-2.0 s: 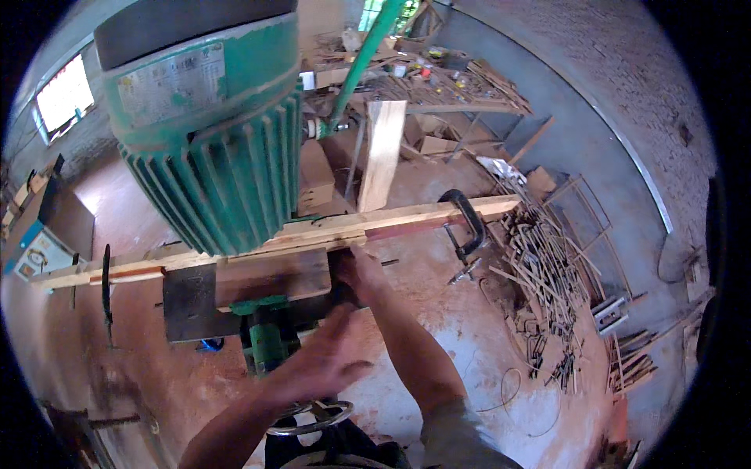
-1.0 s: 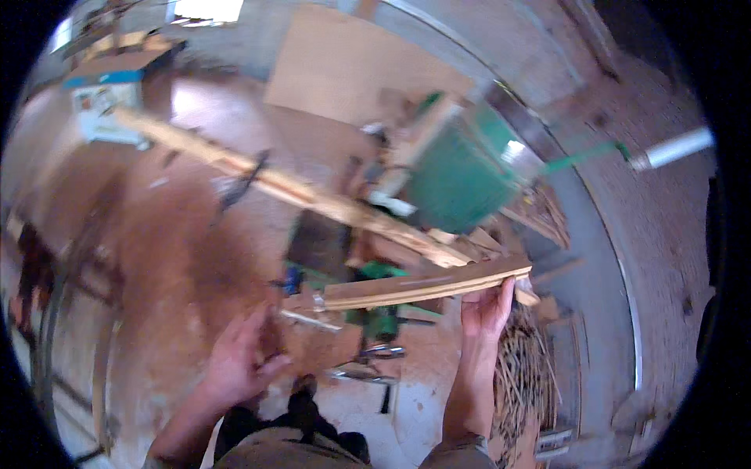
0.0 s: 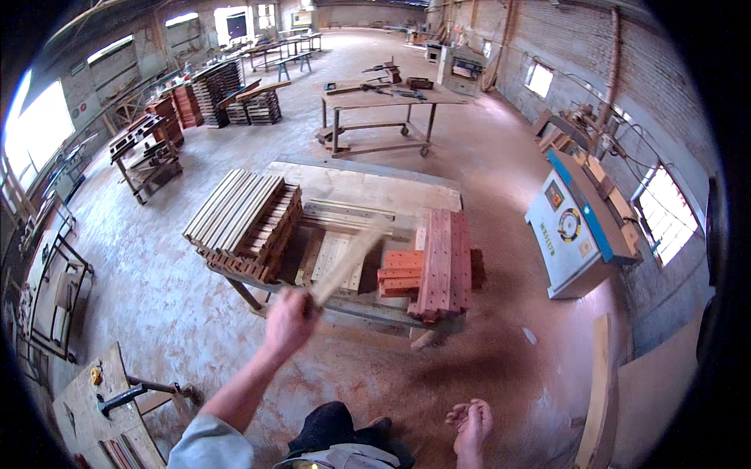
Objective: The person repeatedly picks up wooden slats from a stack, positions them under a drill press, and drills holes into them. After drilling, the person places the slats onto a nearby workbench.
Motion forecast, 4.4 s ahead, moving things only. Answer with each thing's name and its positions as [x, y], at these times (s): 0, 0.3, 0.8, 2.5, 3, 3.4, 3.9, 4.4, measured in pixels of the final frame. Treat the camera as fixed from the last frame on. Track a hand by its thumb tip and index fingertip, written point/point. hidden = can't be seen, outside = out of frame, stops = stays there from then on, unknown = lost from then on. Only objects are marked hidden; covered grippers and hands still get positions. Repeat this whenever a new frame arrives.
curved pale wooden slat: [346, 265] [256, 210] [258, 220] hidden hidden hidden hidden hidden
curved pale wooden slat: [343, 229] [343, 229] [343, 229] outside hidden hidden outside outside
left hand: [316, 310]/[309, 300] [257, 238]/[250, 229] [313, 227]/[310, 227] outside unknown
right hand: [476, 405]/[474, 402] [459, 373]/[456, 370] [454, 376]/[451, 379] unknown

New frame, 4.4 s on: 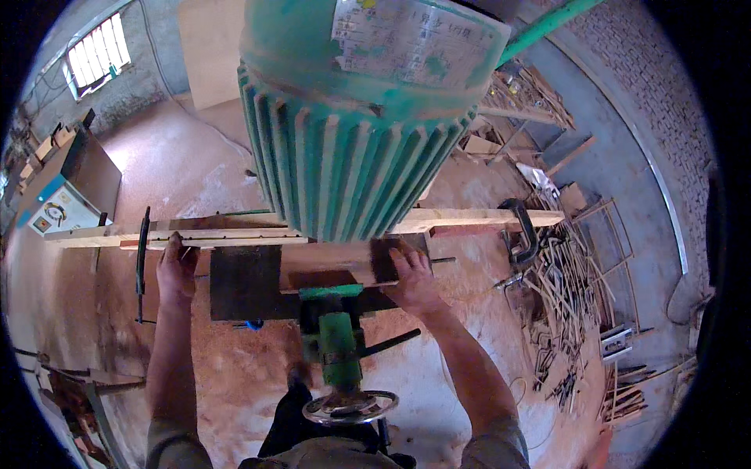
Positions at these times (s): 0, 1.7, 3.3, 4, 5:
curved pale wooden slat: [217, 240] [282, 240] [280, 241] [284, 239] [272, 241]
green drill feed lever with white handle: [563, 16] [563, 16] [633, 193] [568, 294] [632, 14]
dark metal vise locking lever: [391, 342] [359, 348] [280, 349] stops
left hand: [172, 237]/[181, 231] [239, 242]/[243, 242] [231, 241]/[235, 242] [232, 241]/[237, 241] [213, 243]/[214, 242]
right hand: [385, 287]/[395, 249] [383, 320]/[365, 328] unknown

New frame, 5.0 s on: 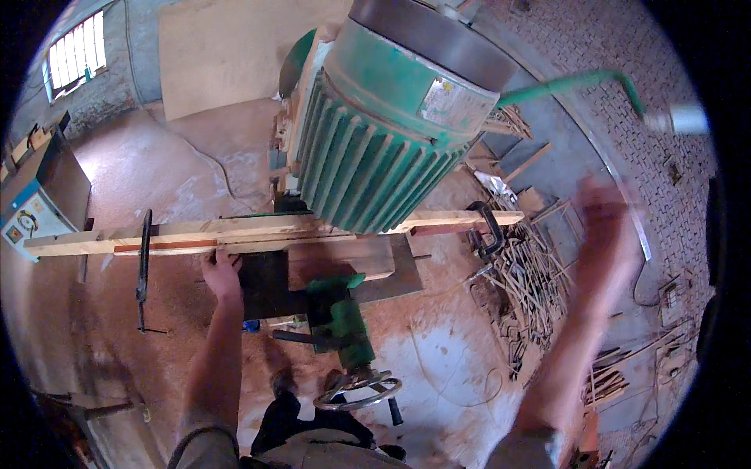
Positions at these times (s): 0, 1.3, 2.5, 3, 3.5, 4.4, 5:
curved pale wooden slat: [289, 240] [342, 243] [367, 238] stops
green drill feed lever with white handle: [593, 77] [593, 77] [593, 77] [600, 137] [598, 195] [532, 279] [576, 243]
left hand: [220, 245]/[219, 245] [283, 242]/[274, 238] [236, 290]/[233, 278] [249, 292]/[247, 283] stops
right hand: [615, 219]/[595, 197] [403, 240]/[398, 239] [455, 202]/[455, 187] unknown

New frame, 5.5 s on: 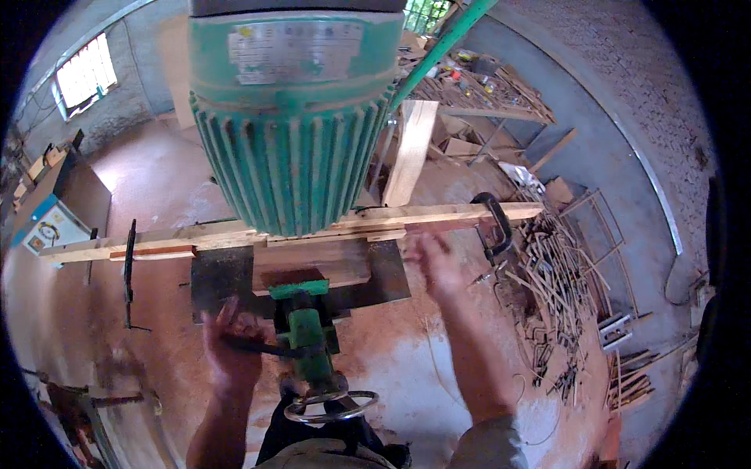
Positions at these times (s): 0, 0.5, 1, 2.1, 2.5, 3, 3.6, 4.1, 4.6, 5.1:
curved pale wooden slat: [336, 238] [328, 238] [415, 222] [101, 457] hidden hidden hidden hidden hidden hidden
dark metal vise locking lever: [258, 347] [365, 334] [359, 336] stops
left hand: [205, 314]/[232, 300] [375, 356]/[368, 318] [243, 411]/[223, 381] unknown
right hand: [427, 232]/[417, 236] [387, 226]/[374, 231] [477, 211]/[465, 209] [73, 419]/[74, 414] unknown

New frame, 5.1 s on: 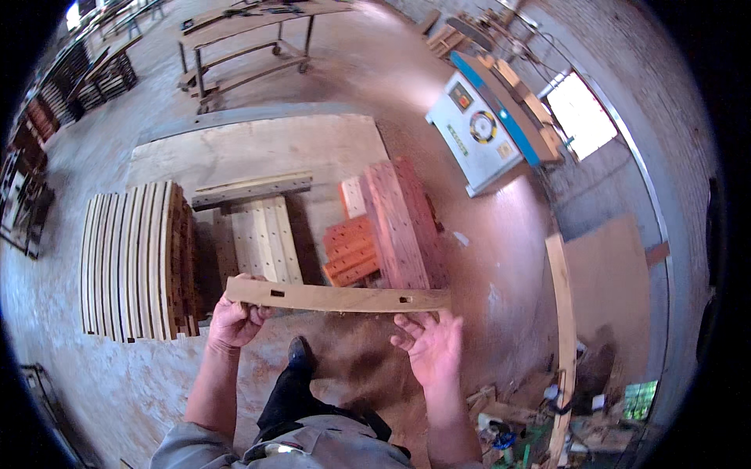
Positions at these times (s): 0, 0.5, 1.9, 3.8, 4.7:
curved pale wooden slat: [338, 298] [459, 424] outside [552, 425] [540, 447]
left hand: [239, 309]/[248, 275] [388, 413]/[402, 376] [562, 452]/[558, 453] [568, 414]/[564, 414] [549, 433]/[544, 432]
right hand: [459, 316]/[429, 302] [501, 449]/[505, 435] outside outside outside

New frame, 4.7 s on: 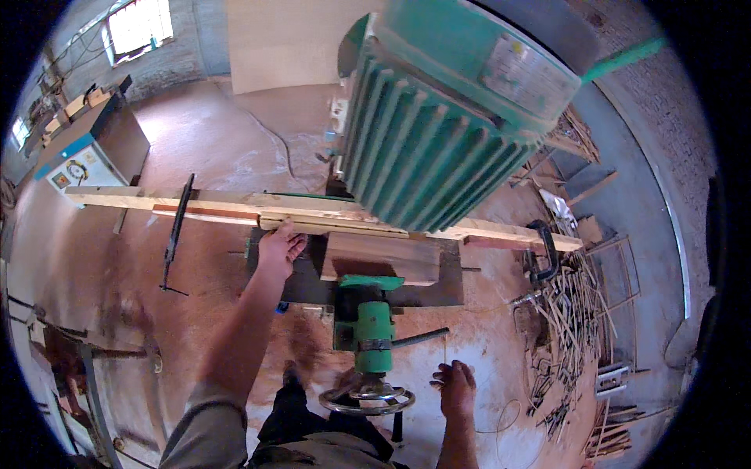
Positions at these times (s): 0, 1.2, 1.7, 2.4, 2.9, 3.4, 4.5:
green drill feed lever with white handle: [634, 53] [634, 53] [649, 122] [643, 239] [585, 296] [579, 292] [571, 70]
left hand: [289, 219]/[292, 224] [265, 220]/[273, 226] [260, 222]/[265, 225] [258, 222]/[266, 225] [260, 223]/[267, 224] [260, 220]/[268, 223] [267, 221]/[267, 223]
right hand: [458, 366]/[452, 361] [676, 167]/[653, 158] unknown

